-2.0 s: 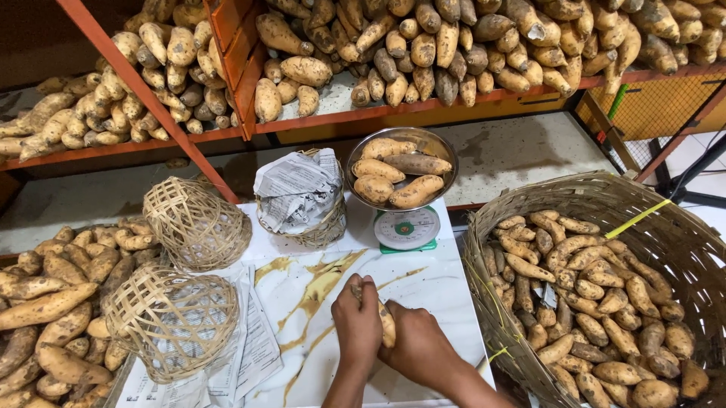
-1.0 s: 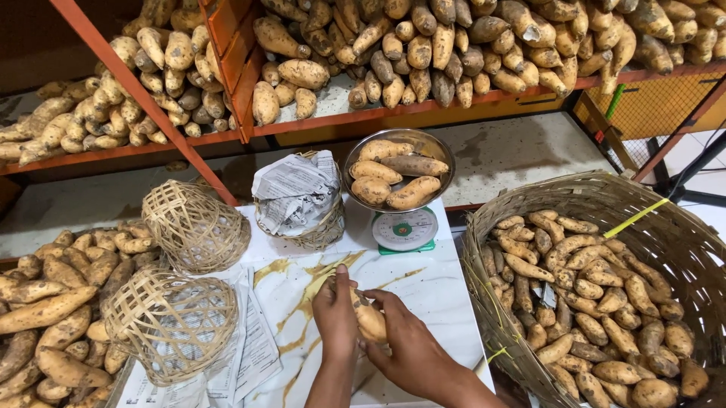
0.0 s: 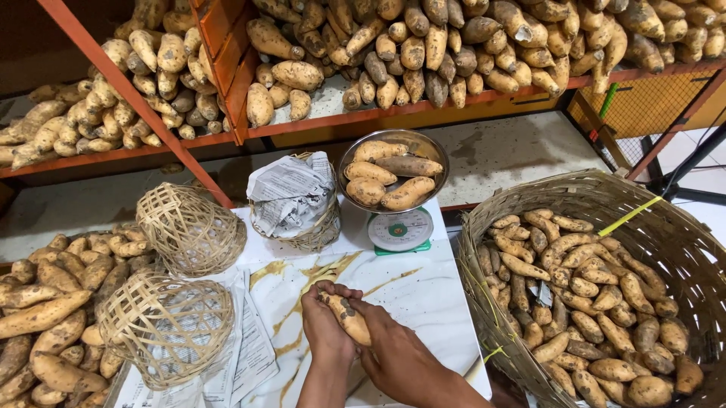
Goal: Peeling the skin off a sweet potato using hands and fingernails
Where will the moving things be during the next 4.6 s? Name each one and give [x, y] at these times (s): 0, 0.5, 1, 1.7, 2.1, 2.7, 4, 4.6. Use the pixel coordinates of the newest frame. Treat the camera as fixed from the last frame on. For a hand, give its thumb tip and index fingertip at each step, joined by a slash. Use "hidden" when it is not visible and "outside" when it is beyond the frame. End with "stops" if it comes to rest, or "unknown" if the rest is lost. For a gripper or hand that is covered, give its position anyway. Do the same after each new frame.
tan sweet potato with dark patches: [348, 317] [348, 316] [355, 315] [375, 288] [380, 292] [399, 309] [411, 303] [407, 322]
left hand: [318, 292]/[331, 294] [321, 287]/[329, 289] [326, 282]/[336, 285] [367, 290]/[375, 271] [363, 288]/[390, 295] [390, 296]/[400, 308] [407, 301]/[417, 313] [401, 299]/[410, 349]
right hand: [362, 349]/[350, 302] [362, 345]/[351, 306] [360, 329]/[358, 300] [384, 291]/[373, 284] [375, 295]/[369, 266] [393, 275]/[379, 266] [421, 257]/[403, 261] [401, 267]/[387, 273]

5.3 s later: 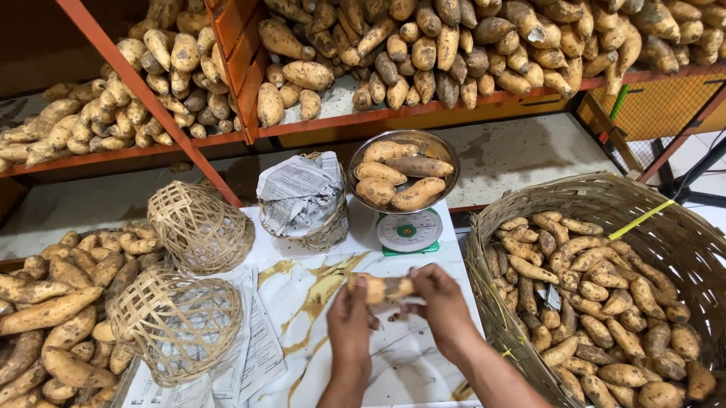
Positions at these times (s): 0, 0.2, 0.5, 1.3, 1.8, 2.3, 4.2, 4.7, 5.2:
tan sweet potato with dark patches: [381, 289] [363, 298] [370, 295] [358, 295] [384, 285] [412, 294] [408, 308] [400, 308] [407, 298]
left hand: [360, 281]/[371, 286] [340, 275]/[364, 275] [365, 280]/[371, 278] [331, 281]/[354, 279] [378, 290]/[395, 285] [411, 307]/[406, 298] [299, 346]/[324, 323] unknown
right hand: [414, 275]/[412, 286] [374, 308]/[369, 299] [385, 294]/[380, 303] [375, 321]/[364, 286] [388, 287]/[375, 276] [424, 259]/[414, 257] [407, 273]/[398, 290] [401, 280]/[391, 295] [407, 279]/[397, 287]

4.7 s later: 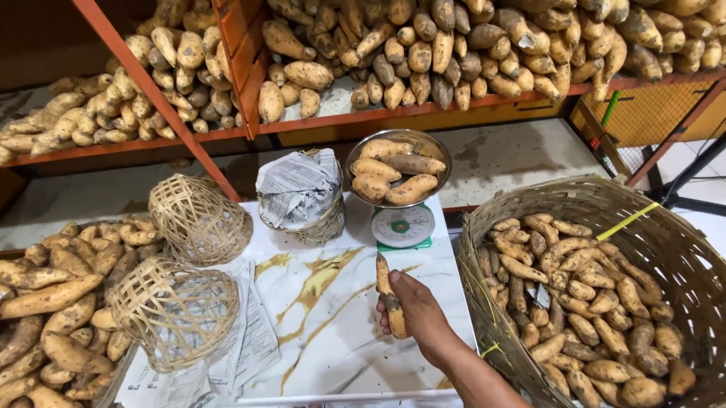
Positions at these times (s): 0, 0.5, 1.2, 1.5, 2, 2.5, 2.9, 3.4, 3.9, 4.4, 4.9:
tan sweet potato with dark patches: [391, 301] [398, 292] [377, 282] [397, 305] [409, 316] [404, 316] [387, 297] [395, 312] [394, 307] [388, 300] [381, 294]
right hand: [393, 275]/[383, 290] [398, 274]/[389, 281] [382, 277]/[377, 264] [400, 262]/[386, 272] [407, 263]/[393, 282] [405, 263]/[389, 277] [387, 278]/[378, 262] [395, 270]/[369, 272] [395, 268]/[372, 265] [370, 296]/[367, 253] [381, 282]/[384, 246]

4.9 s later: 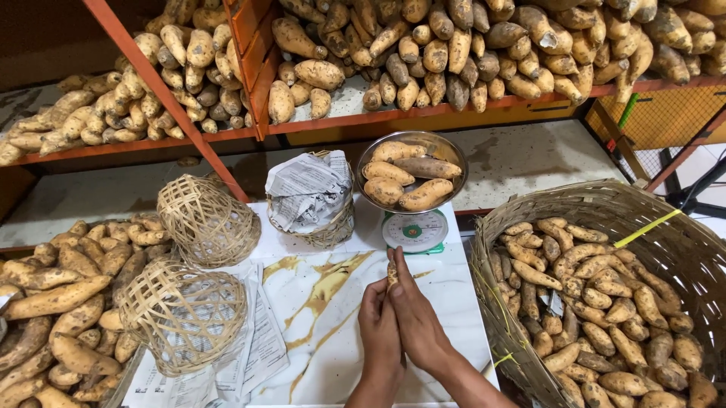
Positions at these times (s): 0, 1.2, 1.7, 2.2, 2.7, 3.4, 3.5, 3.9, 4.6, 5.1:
tan sweet potato with dark patches: [394, 297] [398, 295] [389, 289] [389, 288] [388, 287] [404, 289] [385, 287] [397, 307] [383, 284] [387, 289]
left hand: [392, 288]/[396, 286] [393, 290]/[399, 279] [379, 285]/[390, 282] [387, 293]/[392, 292] [391, 283]/[389, 274] [403, 289]/[402, 283] [389, 281]/[386, 278] [388, 289]/[392, 285] [388, 281]/[375, 273] [378, 284]/[388, 270]
right hand: [395, 286]/[398, 248] [401, 279]/[394, 247] [393, 285]/[390, 258] [385, 306]/[378, 263] [395, 290]/[397, 255] [412, 275]/[403, 251] [389, 296]/[397, 259] [399, 283]/[397, 244] [400, 305]/[389, 277] [404, 301]/[368, 292]

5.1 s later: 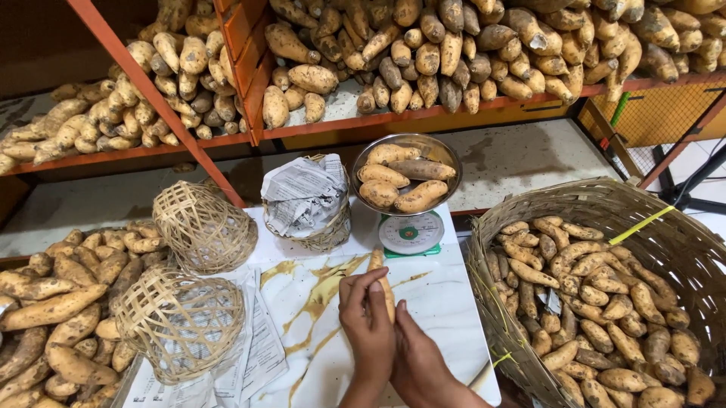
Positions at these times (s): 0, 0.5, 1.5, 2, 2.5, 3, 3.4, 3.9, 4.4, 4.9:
tan sweet potato with dark patches: [383, 290] [373, 295] [380, 285] [393, 290] [394, 294] [389, 293] [405, 310] [389, 296] [378, 291] [368, 289]
left hand: [374, 286]/[384, 271] [353, 283]/[365, 272] [370, 283]/[371, 264] [377, 290]/[389, 284] [379, 284]/[399, 282] [390, 292]/[392, 292] [394, 298]/[402, 285] [369, 280]/[373, 275] [371, 288]/[377, 283] [353, 279]/[356, 266]
right hand: [401, 302]/[365, 294] [378, 321]/[383, 276] [411, 287]/[388, 284] [389, 295]/[398, 261] [382, 284]/[396, 240] [388, 292]/[390, 261] [415, 266]/[386, 260] [392, 287]/[374, 277] [378, 295]/[382, 255] [373, 310]/[376, 274]

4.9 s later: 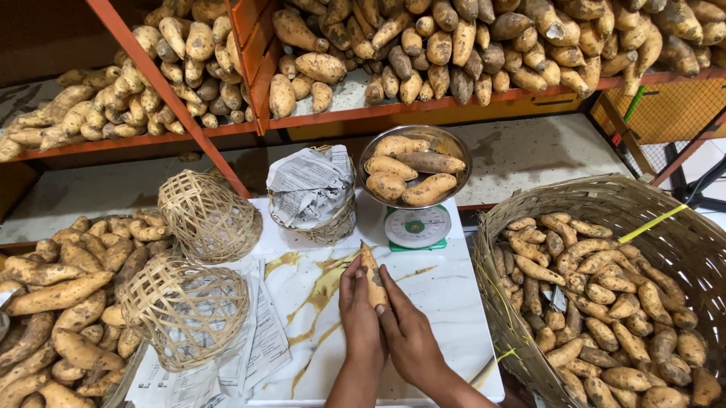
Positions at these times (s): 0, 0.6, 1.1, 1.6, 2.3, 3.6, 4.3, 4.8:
tan sweet potato with dark patches: [374, 283] [384, 295] [391, 301] [375, 312] [382, 299] [406, 285] [402, 290] [403, 300]
left hand: [360, 272]/[363, 260] [368, 269]/[351, 252] [370, 263]/[385, 267] [349, 264]/[363, 281] [361, 264]/[398, 268] [390, 285]/[407, 287] [380, 283]/[405, 285] [383, 278]/[425, 299]
right hand: [380, 304]/[383, 268] [394, 303]/[386, 278] [402, 282]/[396, 301] [369, 324]/[377, 310] [396, 288]/[378, 289] [399, 280]/[403, 251] [392, 282]/[395, 269] [381, 287]/[389, 273]

